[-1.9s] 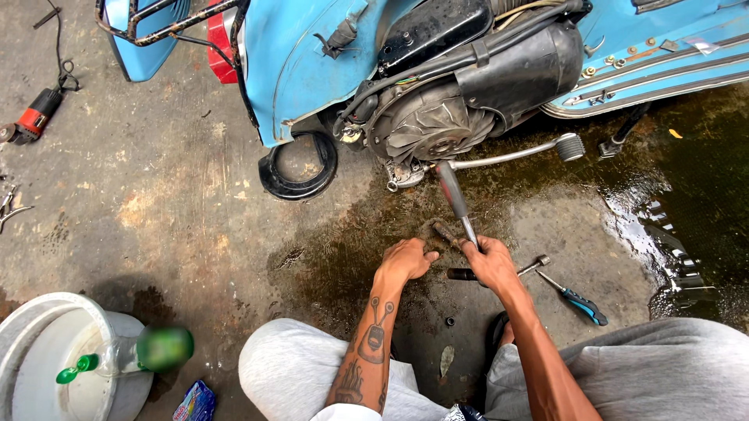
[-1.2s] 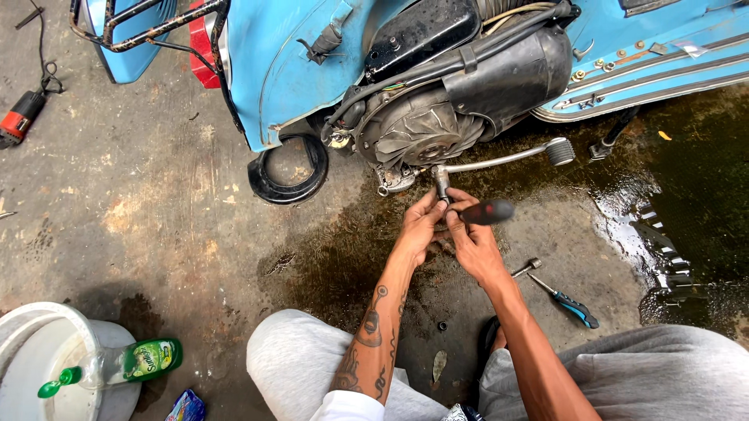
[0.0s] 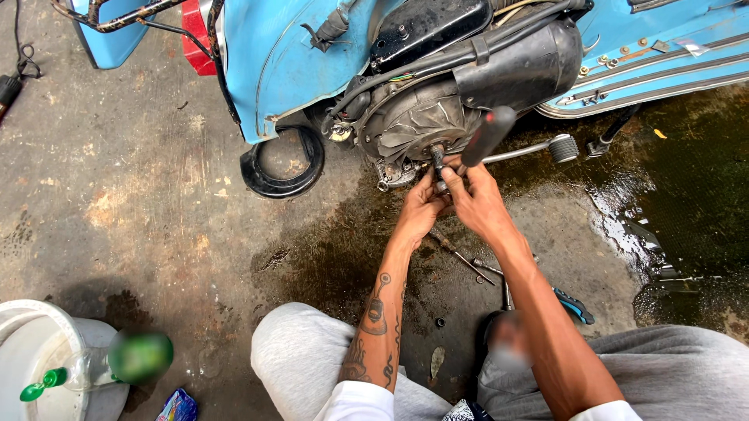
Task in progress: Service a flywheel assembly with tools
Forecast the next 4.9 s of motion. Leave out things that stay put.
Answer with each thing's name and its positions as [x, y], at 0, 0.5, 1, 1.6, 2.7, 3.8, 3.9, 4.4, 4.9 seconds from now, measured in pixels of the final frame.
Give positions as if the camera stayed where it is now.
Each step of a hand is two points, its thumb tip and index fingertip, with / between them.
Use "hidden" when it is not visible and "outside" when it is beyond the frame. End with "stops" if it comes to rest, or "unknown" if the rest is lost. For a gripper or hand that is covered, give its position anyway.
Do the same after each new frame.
ratchet wrench with black and red handle and socket: [470, 158] [431, 162] [404, 174] [408, 178] [382, 167] [405, 174] stops
left hand: [448, 198]/[435, 168] [443, 202]/[446, 192] [438, 182]/[440, 194] [427, 173]/[430, 175] [375, 183]/[381, 168] [362, 124]/[376, 172] [368, 126]/[376, 174] [376, 123]/[380, 172] [381, 119]/[382, 167]
right hand: [446, 168]/[443, 176] [425, 176]/[424, 181] [413, 186]/[414, 180] [354, 186]/[326, 162] [339, 183]/[363, 155] [478, 148]/[462, 169] [474, 150]/[464, 169] [468, 156]/[458, 163] [467, 158]/[459, 161]

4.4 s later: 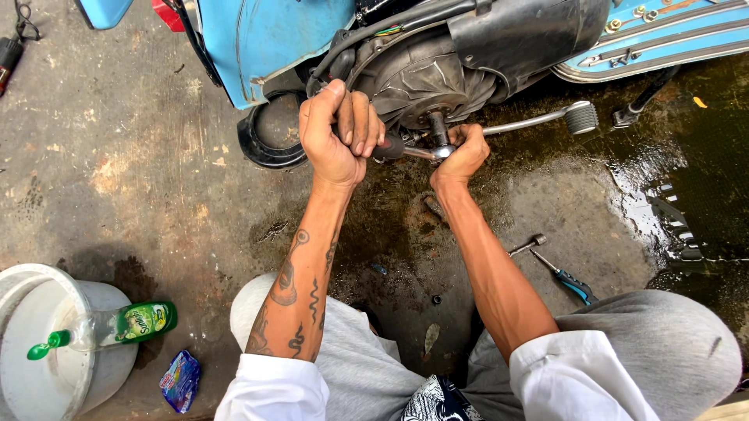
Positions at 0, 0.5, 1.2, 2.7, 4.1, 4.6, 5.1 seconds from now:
ratchet wrench with black and red handle and socket: [393, 147] [394, 146] [398, 144] [409, 140] [421, 137] [425, 135] [427, 135]
left hand: [342, 86]/[348, 145] [346, 82]/[349, 141] [358, 79]/[358, 135] [388, 63]/[381, 121] [421, 49]/[411, 112] [429, 45]/[421, 110] [438, 44]/[429, 110]

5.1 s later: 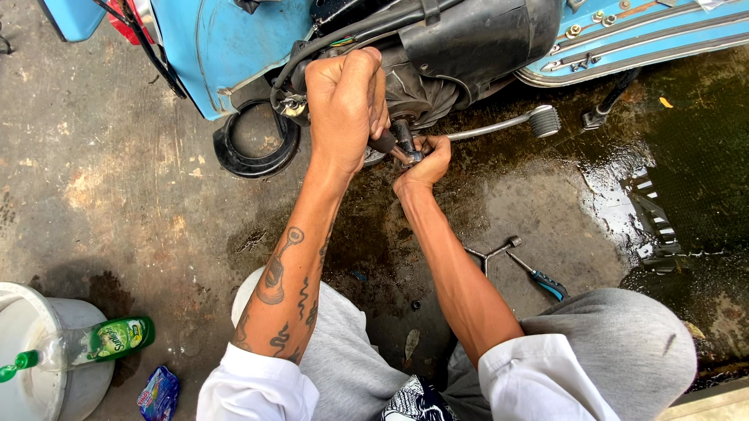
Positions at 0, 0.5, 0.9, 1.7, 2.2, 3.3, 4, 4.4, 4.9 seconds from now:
ratchet wrench with black and red handle and socket: [386, 143] [390, 141] [392, 141] [397, 139] [401, 138] [406, 138] [409, 139] stops
left hand: [375, 54]/[371, 119] [384, 49]/[378, 117] [390, 48]/[382, 114] [404, 48]/[397, 115] [412, 47]/[402, 112] [421, 45]/[414, 108] [432, 38]/[417, 99] [433, 36]/[403, 85] [444, 34]/[410, 78]

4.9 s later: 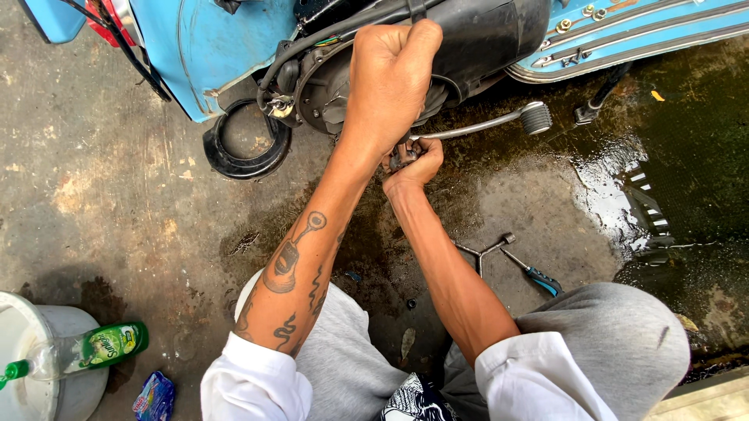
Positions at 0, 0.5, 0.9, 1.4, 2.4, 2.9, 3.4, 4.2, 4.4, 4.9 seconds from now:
ratchet wrench with black and red handle and socket: [403, 141] [396, 137] [386, 117] [399, 128] [419, 129] [421, 127] [423, 124] stops
left hand: [430, 33]/[396, 79] [415, 30]/[410, 104] [312, 15]/[403, 35] [386, 144]/[407, 150] [404, 134]/[399, 132] [397, 131]/[415, 127] stops
right hand: [419, 141]/[417, 149] [404, 132]/[395, 147] [440, 118]/[420, 93] [375, 148]/[361, 85] [381, 85]/[423, 74] [393, 79]/[436, 73] [398, 77]/[436, 73] [399, 71]/[432, 73] [404, 71]/[437, 73] [411, 70]/[444, 71]

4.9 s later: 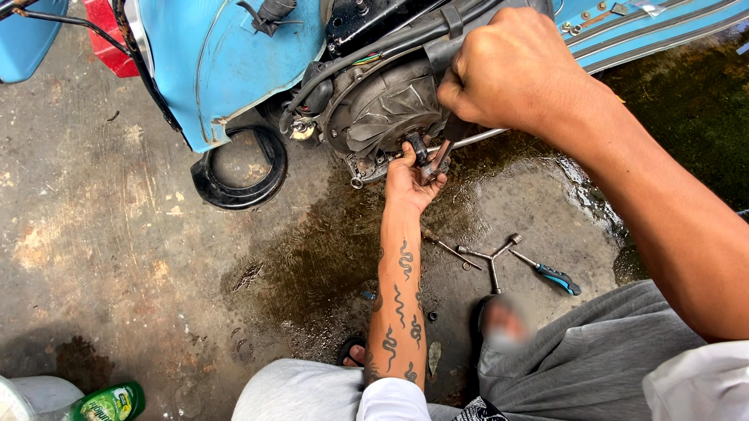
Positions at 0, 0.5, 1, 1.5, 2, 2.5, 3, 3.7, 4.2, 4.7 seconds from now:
ratchet wrench with black and red handle and socket: [452, 132] [456, 131] [461, 130] [463, 128] [467, 128] [464, 132] [452, 145] [479, 213] [493, 242] [497, 257]
left hand: [410, 143]/[428, 139] [409, 143]/[427, 140] [409, 141]/[428, 140] [408, 141]/[427, 141] [409, 141]/[428, 141] [409, 143]/[427, 144] [406, 145]/[428, 148] [436, 190]/[435, 203] [470, 200]/[448, 210] [427, 243]/[426, 259]
right hand: [457, 81]/[487, 81] [468, 82]/[496, 76] [473, 81]/[504, 81] [478, 80]/[510, 86] [485, 81]/[512, 82] [459, 92]/[515, 85] [462, 112]/[484, 129] [481, 222]/[470, 216] [467, 268]/[474, 246] [457, 318]/[460, 292]

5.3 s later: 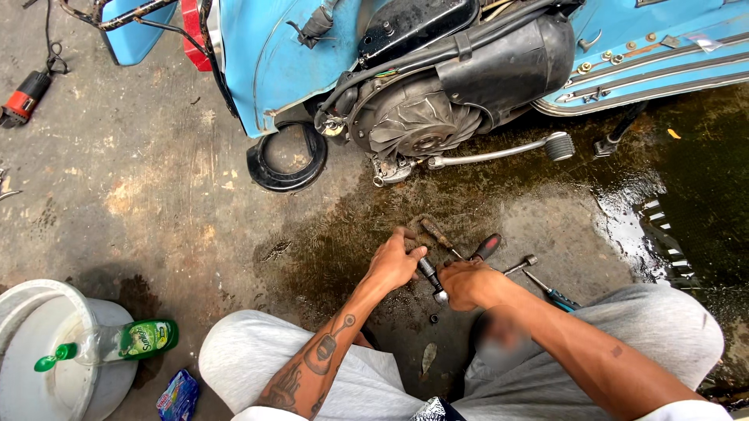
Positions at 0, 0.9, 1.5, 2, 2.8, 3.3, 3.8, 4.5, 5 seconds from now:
ratchet wrench with black and red handle and socket: [473, 261] [489, 270] [494, 269] stops
left hand: [426, 252]/[414, 241] [425, 291]/[421, 282] [404, 192]/[399, 199] [425, 271]/[415, 255] [418, 262]/[408, 246] stops

